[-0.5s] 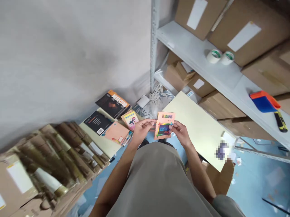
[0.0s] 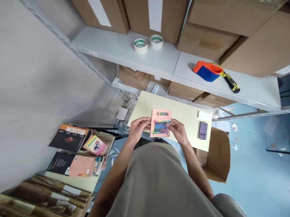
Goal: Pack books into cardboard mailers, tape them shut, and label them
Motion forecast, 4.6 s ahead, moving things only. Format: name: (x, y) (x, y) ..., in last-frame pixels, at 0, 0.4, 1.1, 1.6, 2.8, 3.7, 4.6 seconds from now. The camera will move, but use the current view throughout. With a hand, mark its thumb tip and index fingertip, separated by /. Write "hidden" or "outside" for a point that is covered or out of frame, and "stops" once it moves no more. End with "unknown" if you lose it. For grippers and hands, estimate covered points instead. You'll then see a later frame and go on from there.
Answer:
small pink book: (161, 123) (172, 121) (176, 119) (168, 117) (166, 120) (162, 116) (163, 114)
left hand: (151, 120)/(151, 120) (163, 118)/(163, 118) (171, 122)/(168, 115) (166, 120)/(165, 119) (158, 120)/(157, 121) (157, 114)/(154, 119) (163, 122)/(165, 122)
right hand: (167, 124)/(165, 121) (178, 122)/(175, 119) (181, 121)/(176, 119) (178, 120)/(176, 116) (173, 120)/(171, 121) (169, 115)/(169, 120) (158, 116)/(157, 115)

